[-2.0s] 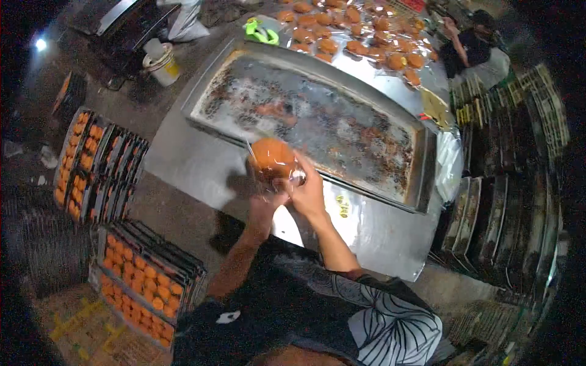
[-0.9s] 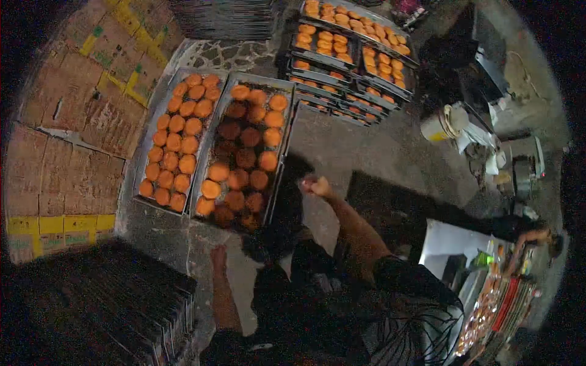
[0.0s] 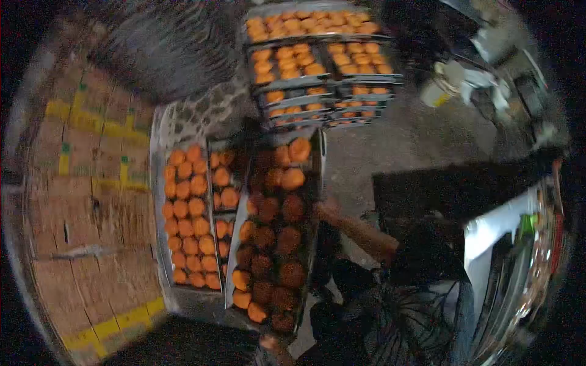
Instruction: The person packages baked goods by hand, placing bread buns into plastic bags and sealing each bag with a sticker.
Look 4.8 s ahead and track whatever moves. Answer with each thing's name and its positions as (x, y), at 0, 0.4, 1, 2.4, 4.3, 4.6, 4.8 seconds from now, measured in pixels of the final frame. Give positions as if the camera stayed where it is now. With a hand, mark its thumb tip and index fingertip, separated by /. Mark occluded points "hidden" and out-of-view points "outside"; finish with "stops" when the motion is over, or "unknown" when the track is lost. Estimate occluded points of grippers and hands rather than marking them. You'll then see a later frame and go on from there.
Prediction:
metal baking tray of buns: (275, 233) (412, 290) (461, 307) (469, 293) stops
clear plastic bag: hidden hidden hidden hidden (480, 332) (487, 297) (500, 290)
left hand: (233, 268)/(235, 268) (303, 319)/(304, 319) (473, 256)/(473, 256) (457, 333)/(471, 315) (473, 331)/(477, 330) (487, 288)/(488, 281) (502, 283)/(505, 281)
right hand: (314, 210)/(316, 213) (453, 340)/(449, 341) outside outside (491, 330)/(490, 320) (489, 315)/(485, 310) (485, 306)/(493, 307)

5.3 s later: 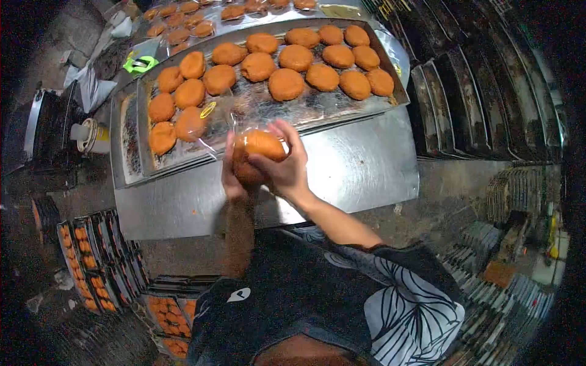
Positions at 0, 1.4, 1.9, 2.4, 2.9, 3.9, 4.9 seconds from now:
round golden bun: (366, 58) (366, 58) (366, 58) (366, 58) (366, 58) (323, 67) (248, 135)
clear plastic bag: hidden (287, 170) (311, 185) (311, 165) (273, 130) (194, 146) (248, 134)
left hand: (223, 153)/(226, 136) (301, 186)/(300, 185) (321, 187)/(319, 185) (324, 168)/(322, 162) (276, 122)/(276, 115) (184, 147)/(188, 133) (269, 166)/(273, 155)
right hand: (251, 157)/(276, 123) (312, 184)/(310, 179) (328, 190)/(331, 189) (330, 170)/(333, 166) (317, 130)/(308, 122) (321, 78)/(327, 64) (277, 135)/(276, 120)

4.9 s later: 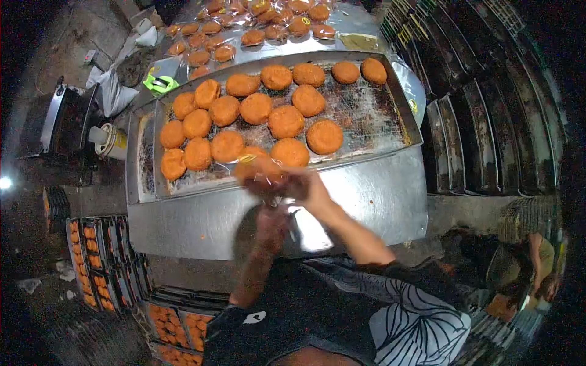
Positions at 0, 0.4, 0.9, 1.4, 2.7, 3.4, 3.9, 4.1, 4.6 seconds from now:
round golden bun: (259, 174) (265, 12) hidden hidden hidden hidden hidden hidden hidden
round golden bun: (324, 137) (324, 137) (324, 137) (324, 137) (285, 188) (299, 183) hidden hidden hidden
clear plastic bag: (259, 172) (265, 12) hidden hidden hidden hidden hidden hidden hidden
clear plastic bag: hidden (295, 212) (304, 209) (288, 175) (255, 178) (290, 190) hidden hidden hidden
left hand: (276, 208)/(281, 196) (304, 231)/(304, 226) (317, 223)/(315, 219) (283, 169)/(292, 156) (264, 198)/(267, 164) (316, 248)/(313, 236) (294, 231)/(295, 224) stops
right hand: (286, 179)/(286, 164) (308, 227)/(302, 217) (321, 227)/(319, 219) (320, 174)/(310, 162) (286, 204)/(309, 172) (323, 158)/(321, 153) (296, 262)/(298, 255) (292, 257)/(295, 250) (294, 254)/(293, 245)

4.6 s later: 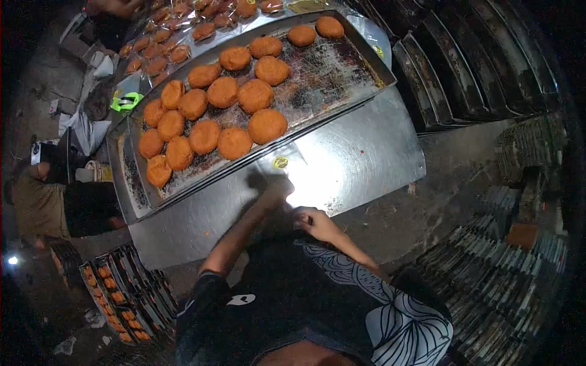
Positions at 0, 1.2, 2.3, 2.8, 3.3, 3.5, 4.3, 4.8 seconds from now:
round golden bun: (330, 27) (315, 34) (229, 178) hidden hidden hidden hidden hidden
round golden bun: (204, 136) (204, 136) (204, 136) (204, 136) (204, 136) (204, 136) (193, 167) (246, 156)
clear plastic bag: (286, 178) (207, 136) (212, 167) hidden hidden hidden hidden hidden
clear plastic bag: hidden hidden hidden (287, 176) (292, 189) (279, 168) (147, 172) (236, 151)
left hand: (290, 197)/(292, 194) (204, 139)/(207, 129) (224, 188)/(237, 170) (299, 199)/(298, 196) (314, 193)/(312, 189) (306, 190)/(304, 185) (163, 183)/(158, 167) (257, 189)/(265, 172)
right hand: (298, 222)/(295, 213) (312, 40)/(317, 32) (245, 199)/(265, 157) (271, 139)/(275, 114) (319, 195)/(316, 195) (310, 158)/(293, 158) (187, 184)/(190, 143) (260, 172)/(285, 138)

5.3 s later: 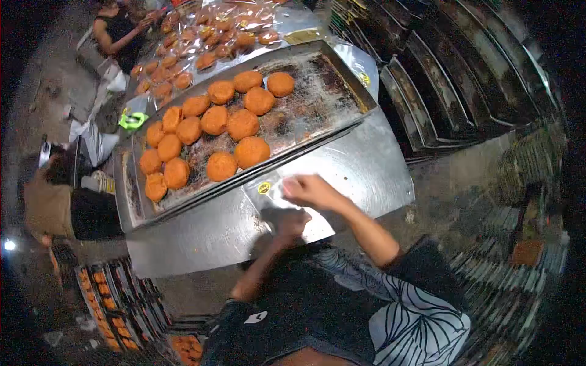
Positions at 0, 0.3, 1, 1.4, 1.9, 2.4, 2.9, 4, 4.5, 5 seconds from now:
round golden bun: (222, 167) (222, 167) (216, 167) (194, 181) (242, 142) hidden hidden hidden hidden hidden
round golden bun: (243, 124) (243, 124) (243, 124) (243, 124) (243, 124) (243, 124) (243, 124) (219, 176) (220, 22) hidden
clear plastic bag: (273, 201) (277, 200) (168, 202) (156, 187) (238, 148) hidden hidden hidden hidden hidden
clear plastic bag: hidden hidden hidden hidden (265, 208) (264, 198) (224, 169) (213, 169) (220, 22) hidden
left hand: (308, 218)/(309, 215) (310, 218)/(310, 213) (167, 203)/(170, 196) (162, 197)/(166, 182) (287, 239)/(280, 223) (287, 218)/(288, 218) (214, 189)/(221, 188) (213, 190)/(225, 180) (272, 211)/(273, 212) (293, 214)/(292, 212)
right hand: (284, 189)/(281, 180) (318, 223)/(314, 215) (208, 174)/(216, 167) (177, 190)/(188, 149) (228, 112)/(233, 110) (286, 225)/(281, 217) (249, 173)/(230, 173) (219, 187)/(236, 152) (275, 227)/(275, 225) (294, 214)/(287, 212)

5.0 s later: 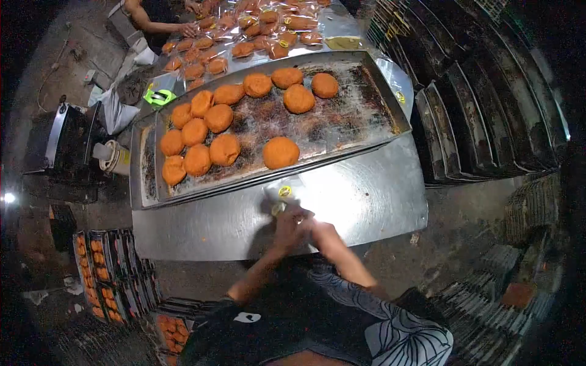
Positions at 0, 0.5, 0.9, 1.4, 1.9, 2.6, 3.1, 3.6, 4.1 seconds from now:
round golden bun: (280, 153) (272, 153) (251, 193) (240, 192) hidden hidden hidden hidden hidden
round golden bun: (299, 99) (299, 99) (299, 99) (299, 99) (299, 99) (299, 99) (298, 95) (250, 196) (290, 213)
clear plastic bag: (288, 203) (202, 183) (216, 170) (237, 189) hidden hidden hidden hidden hidden
clear plastic bag: hidden hidden hidden hidden (289, 209) (291, 200) (182, 177) (224, 162) (244, 142)
left hand: (316, 224)/(315, 221) (195, 183)/(201, 175) (221, 176)/(223, 157) (264, 211)/(272, 204) (298, 225)/(298, 222) (309, 220)/(308, 214) (181, 174)/(184, 167) (220, 177)/(220, 158) (250, 179)/(257, 174)
right hand: (314, 222)/(307, 219) (271, 154)/(284, 140) (247, 192)/(265, 168) (268, 189)/(270, 174) (301, 245)/(299, 237) (314, 200)/(306, 194) (284, 106)/(300, 90) (255, 219)/(264, 184) (300, 228)/(299, 198)

